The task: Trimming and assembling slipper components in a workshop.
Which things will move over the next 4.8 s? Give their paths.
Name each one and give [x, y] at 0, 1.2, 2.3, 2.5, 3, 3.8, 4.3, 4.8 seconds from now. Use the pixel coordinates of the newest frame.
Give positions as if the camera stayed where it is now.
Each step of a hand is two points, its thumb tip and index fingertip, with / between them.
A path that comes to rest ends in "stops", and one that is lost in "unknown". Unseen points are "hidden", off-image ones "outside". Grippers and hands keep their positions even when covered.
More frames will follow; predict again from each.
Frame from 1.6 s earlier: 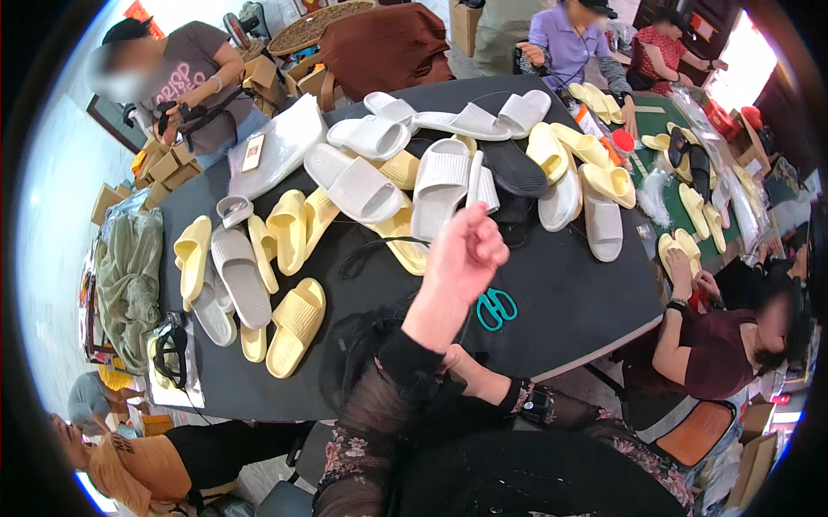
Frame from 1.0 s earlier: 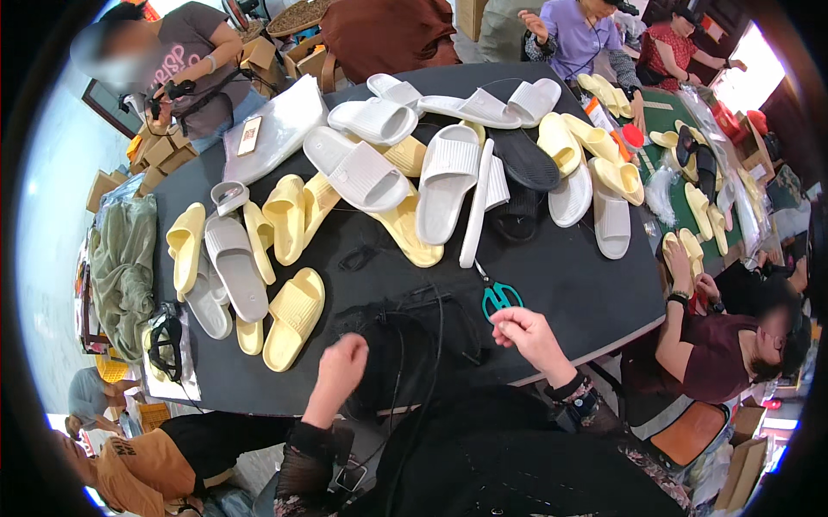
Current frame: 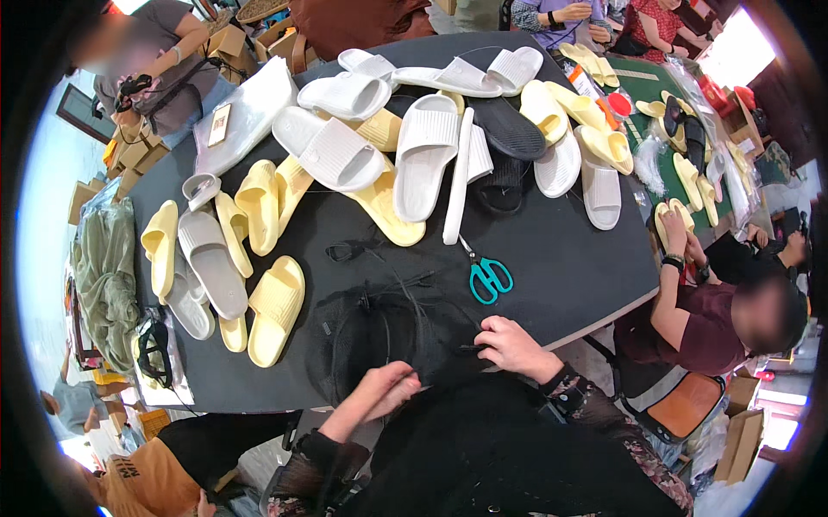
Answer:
black mesh drawstring waist pouch with buckle strap: [373, 339] [331, 361] [319, 374] [311, 376] [288, 386] [336, 344] [336, 358] [327, 357]
left hand: [416, 380]/[412, 383] [403, 410]/[401, 398] [396, 425]/[396, 423] [386, 443]/[391, 450] [302, 431]/[309, 422] [371, 421]/[379, 413] [391, 410]/[388, 405] [350, 422]/[361, 423]
right hand: [482, 356]/[479, 343] [509, 375]/[492, 362] [529, 380]/[517, 370] [531, 386]/[520, 377] [528, 398]/[517, 390] [517, 370]/[507, 364] [510, 359]/[509, 355] [508, 349]/[514, 332]

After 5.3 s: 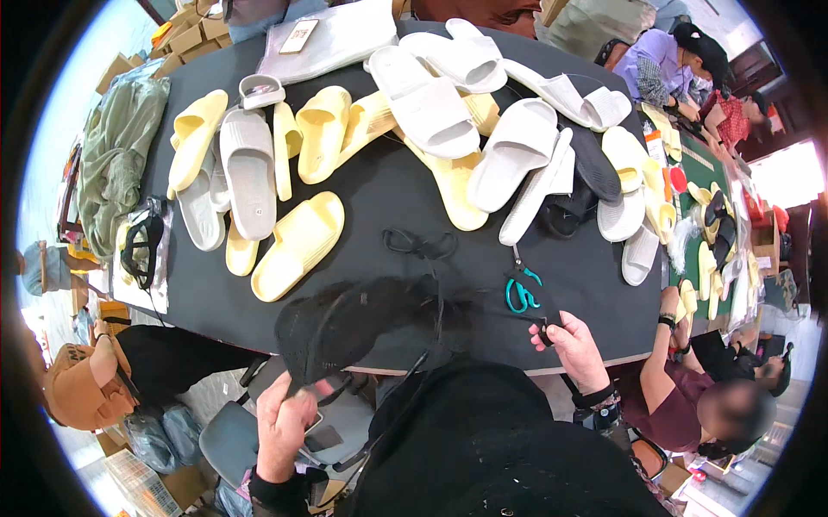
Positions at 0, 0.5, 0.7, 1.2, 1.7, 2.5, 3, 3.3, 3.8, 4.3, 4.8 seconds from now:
black mesh drawstring waist pouch with buckle strap: [347, 326] [355, 367] [367, 355] [381, 345] [401, 323] [433, 328] [389, 364] [391, 366] [391, 373] [388, 379] [392, 370]
left hand: [300, 393]/[321, 385] [301, 434]/[325, 440] [300, 418]/[319, 432] [348, 395]/[372, 384] [444, 387]/[447, 378] [422, 369]/[411, 369] [355, 340]/[343, 342] [354, 326]/[340, 339] [364, 326]/[361, 340] [383, 309]/[381, 316] [383, 313]/[384, 318]
right hand: [549, 327]/[540, 324] [553, 310]/[547, 308] [570, 295]/[566, 295] [538, 318]/[544, 280] [426, 344]/[410, 324] [455, 360]/[458, 352] [425, 436]/[423, 431] [404, 448]/[406, 440] [399, 455]/[400, 450] [400, 467]/[390, 465] [403, 453]/[387, 459]

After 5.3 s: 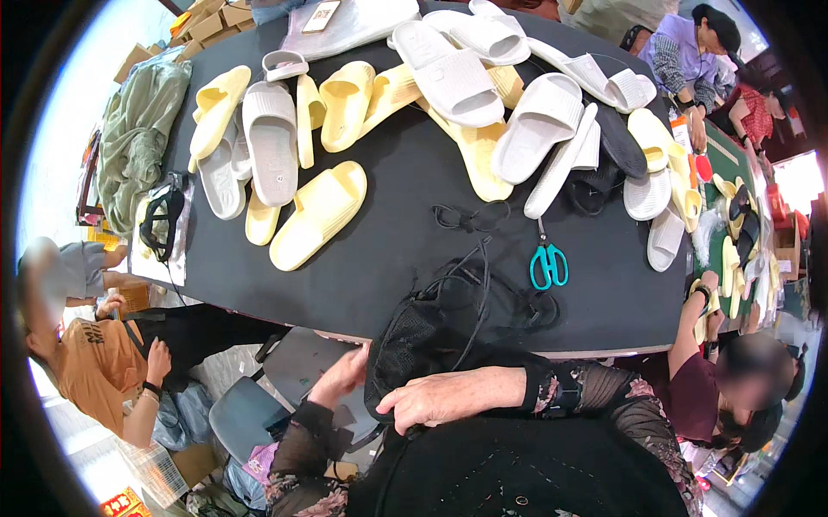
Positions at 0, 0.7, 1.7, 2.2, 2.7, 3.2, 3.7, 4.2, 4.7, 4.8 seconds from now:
black mesh drawstring waist pouch with buckle strap: [417, 343] [417, 347] [416, 341] [400, 341] [404, 335] [401, 335] [414, 347] [402, 349] [370, 371] [369, 362]
left hand: [369, 347]/[377, 359] [411, 444]/[389, 418] [390, 409]/[379, 399] [352, 406]/[362, 397] [370, 406]/[373, 394] [360, 415]/[368, 408] [363, 450]/[369, 464] [339, 478]/[353, 475] [315, 464]/[323, 464] [316, 463]/[323, 463]
right hand: [420, 425]/[408, 429] [410, 412]/[396, 418] [399, 402]/[384, 398] [425, 386]/[421, 361] [401, 385]/[399, 373] [397, 384]/[399, 375] [424, 402]/[418, 388] [562, 400]/[555, 400] [738, 307]/[729, 288] [736, 310]/[728, 293]

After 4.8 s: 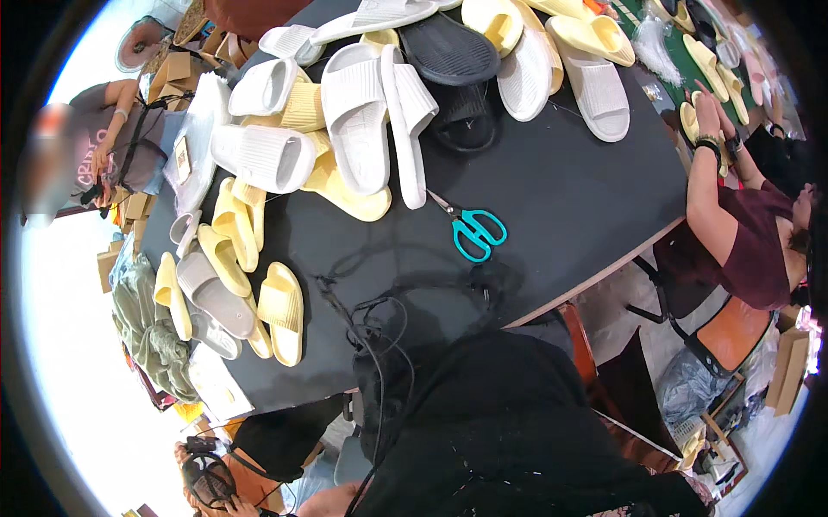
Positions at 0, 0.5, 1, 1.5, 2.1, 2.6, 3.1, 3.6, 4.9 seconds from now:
black mesh drawstring waist pouch with buckle strap: [384, 401] [383, 396] [386, 396] [379, 388] [374, 402] [376, 426] [366, 465] [380, 470] [395, 455]
left hand: [377, 496]/[387, 493] [344, 499]/[352, 497] [387, 468]/[393, 465] [363, 327]/[357, 320] [357, 330]/[357, 321] [339, 384]/[339, 368] [361, 399]/[362, 380] [375, 423]/[379, 427] [405, 448]/[416, 414]
right hand: [738, 152]/[712, 134] [719, 188]/[698, 180] [704, 274]/[687, 276] [656, 392]/[644, 399] [610, 455]/[608, 460] [645, 411]/[641, 413] [713, 202]/[713, 119] [648, 177]/[657, 162] [470, 347]/[455, 347]

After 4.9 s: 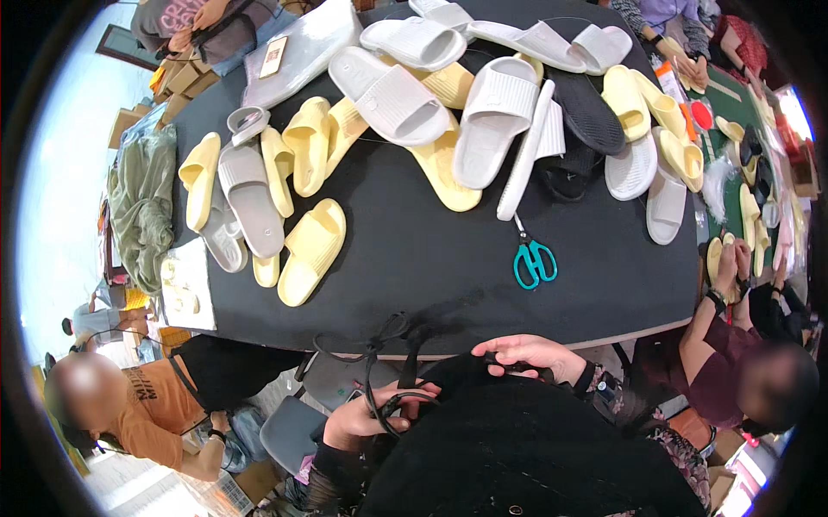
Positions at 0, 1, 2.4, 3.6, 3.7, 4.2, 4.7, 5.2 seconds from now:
black mesh drawstring waist pouch with buckle strap: [388, 433] [401, 437] [383, 450] [375, 460] [375, 459] [380, 463] [389, 465] [391, 467]
left hand: [409, 428]/[430, 398] [444, 409]/[471, 386] [379, 487]/[381, 464] [169, 465]/[179, 439] [164, 468]/[169, 439] [170, 466]/[183, 440] outside [164, 470]/[160, 464]
right hand: [497, 354]/[477, 350] [499, 342]/[490, 366] [507, 356]/[501, 373] [504, 373]/[502, 386] [504, 373]/[502, 386] [503, 374]/[503, 385] [502, 377]/[502, 382] [499, 395]/[501, 398]

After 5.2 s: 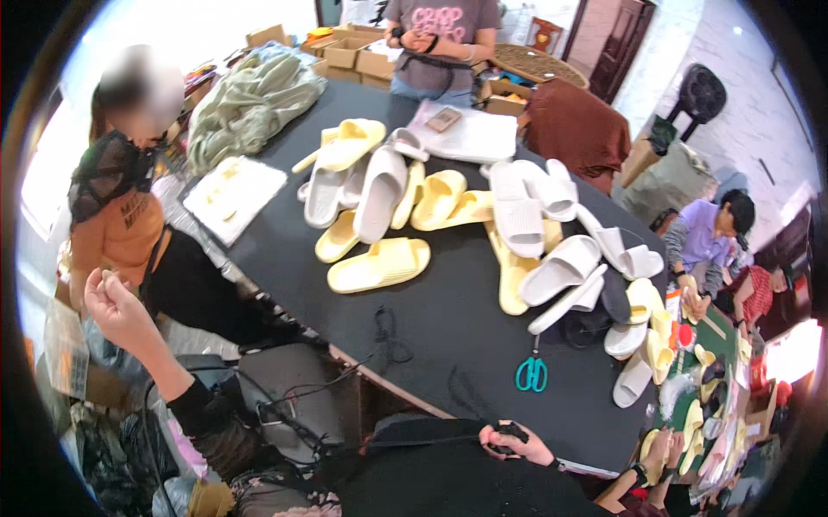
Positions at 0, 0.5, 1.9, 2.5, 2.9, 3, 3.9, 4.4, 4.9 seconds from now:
black mesh drawstring waist pouch with buckle strap: [339, 468] [367, 475] [336, 488] [334, 495] [332, 491] [334, 495] [362, 513] [465, 432] [486, 413]
left hand: [102, 273]/[102, 265] [187, 85]/[194, 77] [206, 362]/[207, 360] [269, 348]/[277, 348] [284, 332]/[289, 328] [304, 304]/[305, 299] [503, 429]/[489, 423] [474, 431]/[478, 412] [477, 411]/[470, 399]
right hand: [491, 435]/[482, 445] [480, 447]/[473, 454] [480, 437]/[478, 447] [476, 445]/[475, 453] [477, 446]/[476, 453] [476, 446]/[475, 453] [492, 436]/[491, 439] [480, 424]/[467, 428] [508, 408]/[504, 412]

